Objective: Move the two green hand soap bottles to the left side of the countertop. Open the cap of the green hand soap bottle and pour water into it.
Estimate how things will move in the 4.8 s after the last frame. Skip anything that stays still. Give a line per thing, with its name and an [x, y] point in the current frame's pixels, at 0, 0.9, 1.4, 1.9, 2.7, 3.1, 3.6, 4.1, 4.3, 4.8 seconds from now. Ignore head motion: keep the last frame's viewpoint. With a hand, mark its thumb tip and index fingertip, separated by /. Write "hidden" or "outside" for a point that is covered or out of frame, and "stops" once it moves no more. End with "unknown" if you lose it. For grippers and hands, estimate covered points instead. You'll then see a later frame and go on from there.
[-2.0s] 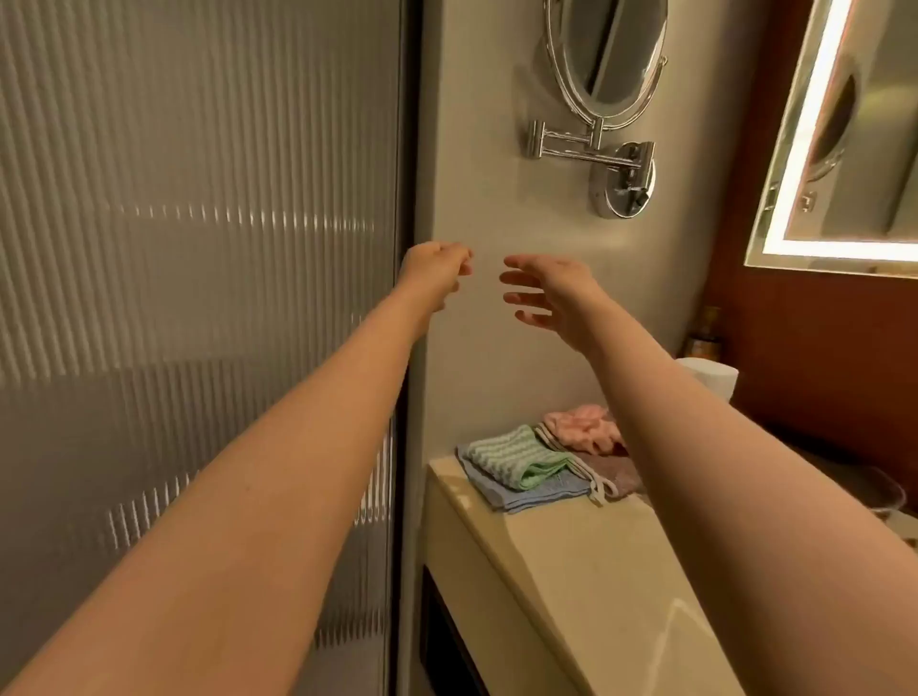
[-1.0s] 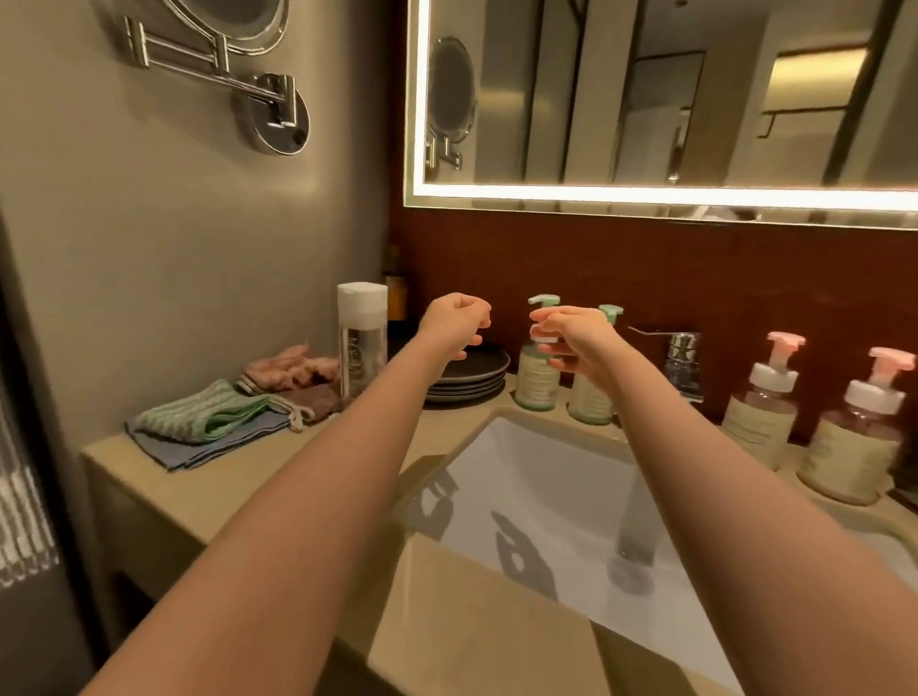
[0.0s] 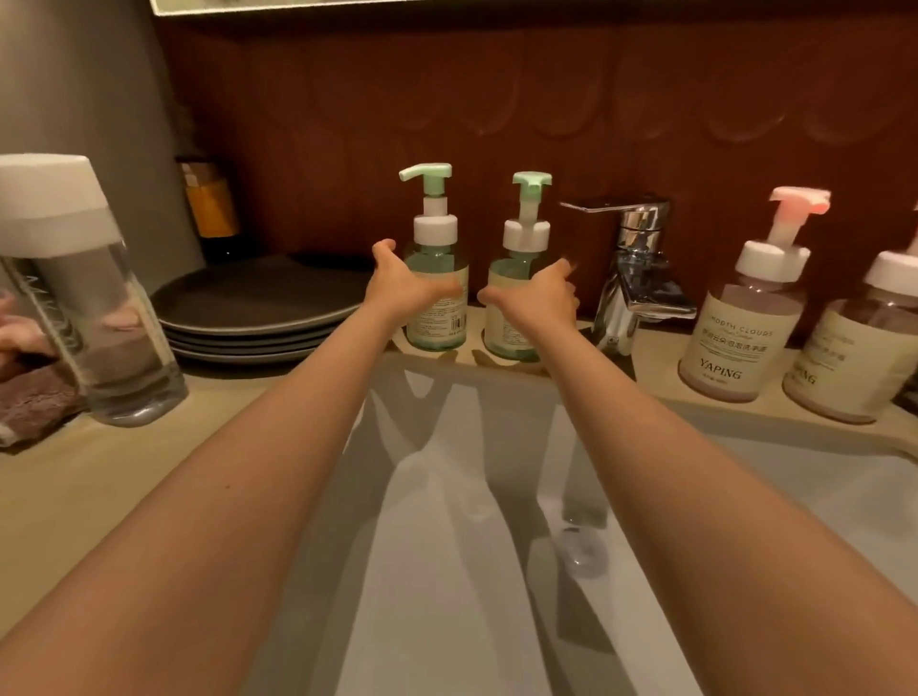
green hand soap bottle: [435, 297] [343, 296] outside outside outside stops
green hand soap bottle: [516, 306] [463, 282] [180, 381] outside outside outside outside outside outside outside
green and white soap pump cap: [528, 220] [484, 160] [179, 207] outside outside outside outside outside outside outside
left hand: [460, 285]/[391, 241] [385, 275]/[296, 230] [8, 401]/outside outside outside outside outside [34, 460]/outside outside [2, 475]/outside
right hand: [483, 285]/[568, 255] [421, 255]/[506, 226] [94, 376]/[245, 291] outside/[9, 375] outside/[35, 365] outside/[22, 400] outside/[98, 297] outside outside outside

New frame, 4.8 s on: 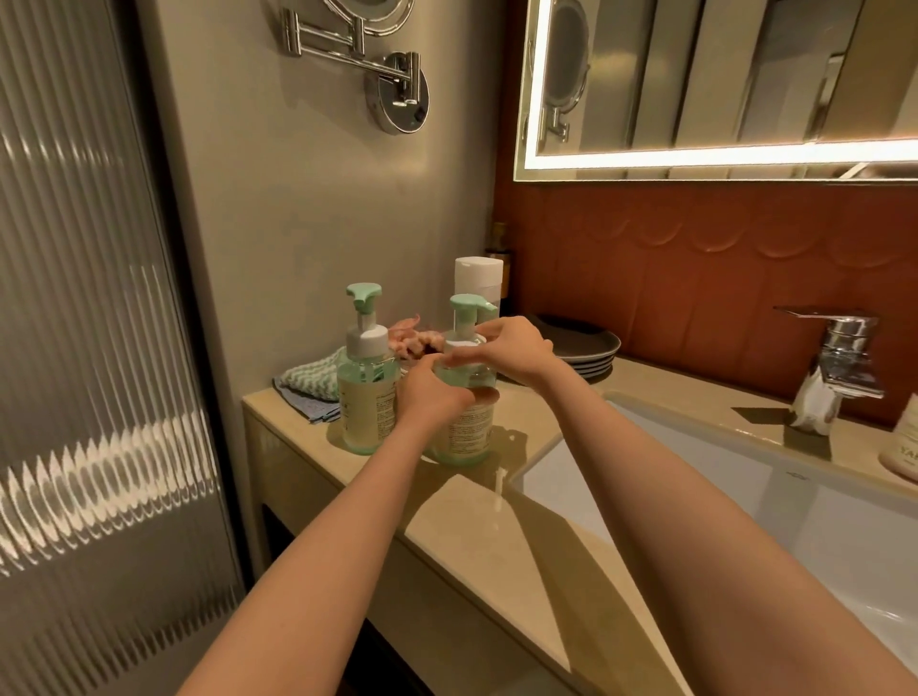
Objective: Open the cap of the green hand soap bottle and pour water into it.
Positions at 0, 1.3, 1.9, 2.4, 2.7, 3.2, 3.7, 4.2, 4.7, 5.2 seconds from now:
green and white soap pump cap: [465, 330] [464, 342] [483, 272] [533, 182] [526, 235] [488, 357] [480, 391] [482, 399] [485, 406] [487, 413]
clear water bottle: [480, 316] [480, 316] [480, 316] [480, 316] [480, 316] [480, 316] [480, 316] [480, 316] [479, 332] [531, 308]
white bottle cap: [479, 273] [479, 273] [479, 273] [479, 273] [479, 273] [479, 273] [479, 273] [479, 273] [482, 273] [539, 229]
left hand: [494, 387]/[450, 356] [485, 404]/[448, 370] [494, 407]/[444, 369] [515, 354]/[448, 301] [466, 281]/[468, 244] [430, 315]/[455, 307] [452, 336]/[475, 332] [453, 289]/[461, 287] [460, 300]/[461, 299] [505, 268]/[520, 251]
right hand: [433, 356]/[464, 365] [421, 367]/[452, 360] [454, 307]/[484, 280] [496, 214]/[531, 191] [501, 269]/[529, 232] [484, 385]/[486, 359] [480, 414]/[476, 388] [483, 307]/[513, 285] [462, 311]/[496, 298] [509, 271]/[554, 255]

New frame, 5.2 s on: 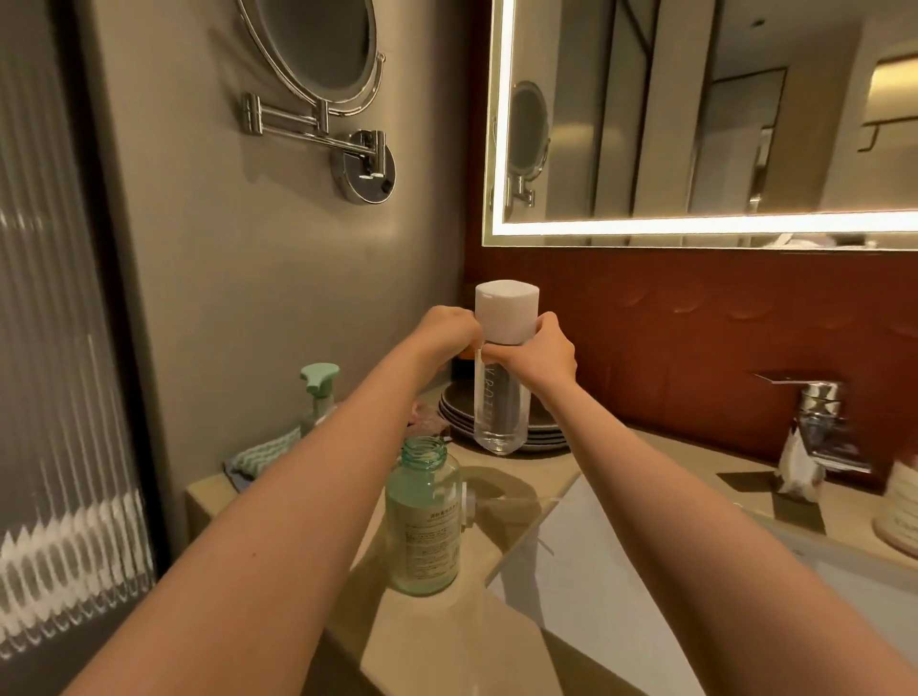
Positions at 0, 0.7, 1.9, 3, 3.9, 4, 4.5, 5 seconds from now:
clear water bottle: [502, 386] [547, 603] [508, 664] [509, 672] [512, 664] [512, 661] [509, 650] [513, 650]
white bottle cap: [506, 301] [534, 413] [493, 437] [492, 426] [495, 425] [491, 422] [516, 407] [543, 468]
left hand: [472, 343]/[488, 324] [521, 508]/[509, 406] [529, 528]/[502, 471] [535, 531]/[502, 473] [530, 537]/[506, 465] [532, 543]/[505, 466] [523, 538]/[497, 469] [520, 536]/[506, 470]
right hand: [478, 345]/[524, 326] [489, 465]/[543, 425] [441, 427]/[435, 379] [436, 431]/[447, 387] [431, 430]/[433, 394] [417, 445]/[463, 395] [519, 423]/[455, 395] [519, 441]/[536, 417]

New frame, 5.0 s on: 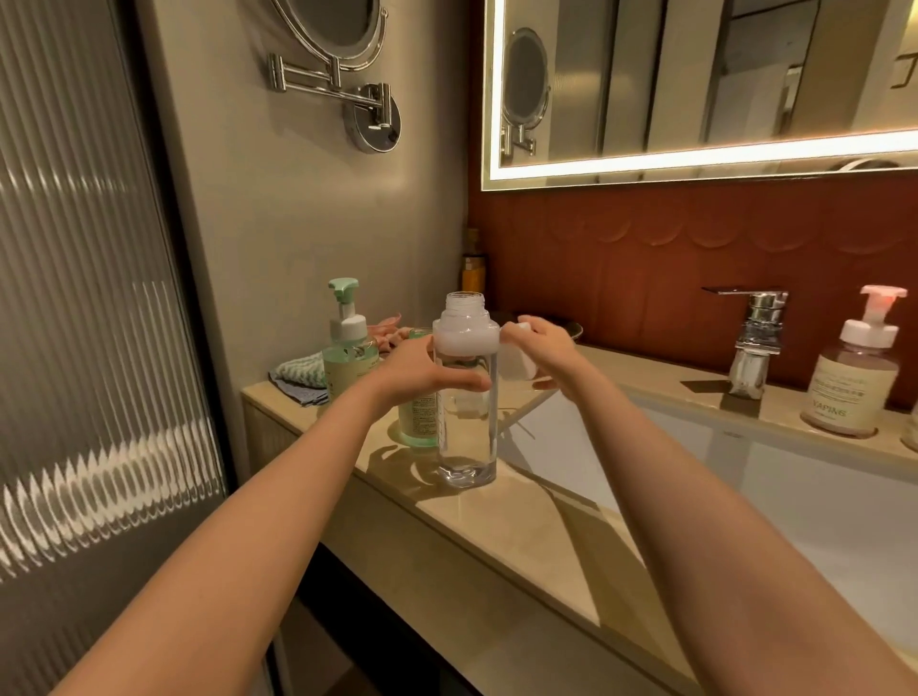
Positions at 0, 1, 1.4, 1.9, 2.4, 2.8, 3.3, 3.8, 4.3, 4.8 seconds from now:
green hand soap bottle: [419, 400] [419, 400] [419, 400] [424, 399] [429, 417] stops
clear water bottle: [466, 397] [466, 397] [467, 398] [498, 396] [504, 386] [519, 380] [524, 369] [525, 356] [527, 348] [528, 345]
white bottle cap: [516, 352] [502, 397] [496, 400] [488, 405] [477, 410] stops
left hand: [490, 381]/[484, 344] [489, 383]/[475, 344] [494, 380]/[450, 322] [465, 368]/[402, 328] [458, 392]/[415, 360] [468, 396]/[420, 365] [466, 395]/[419, 364] stops
right hand: [497, 331]/[515, 319] [507, 391]/[501, 364] [471, 404]/[457, 336] [461, 377]/[492, 333] [458, 381]/[490, 339] [471, 391]/[491, 337] [472, 390]/[482, 319] [478, 389]/[480, 308] [482, 387]/[478, 302] [485, 385]/[476, 298]

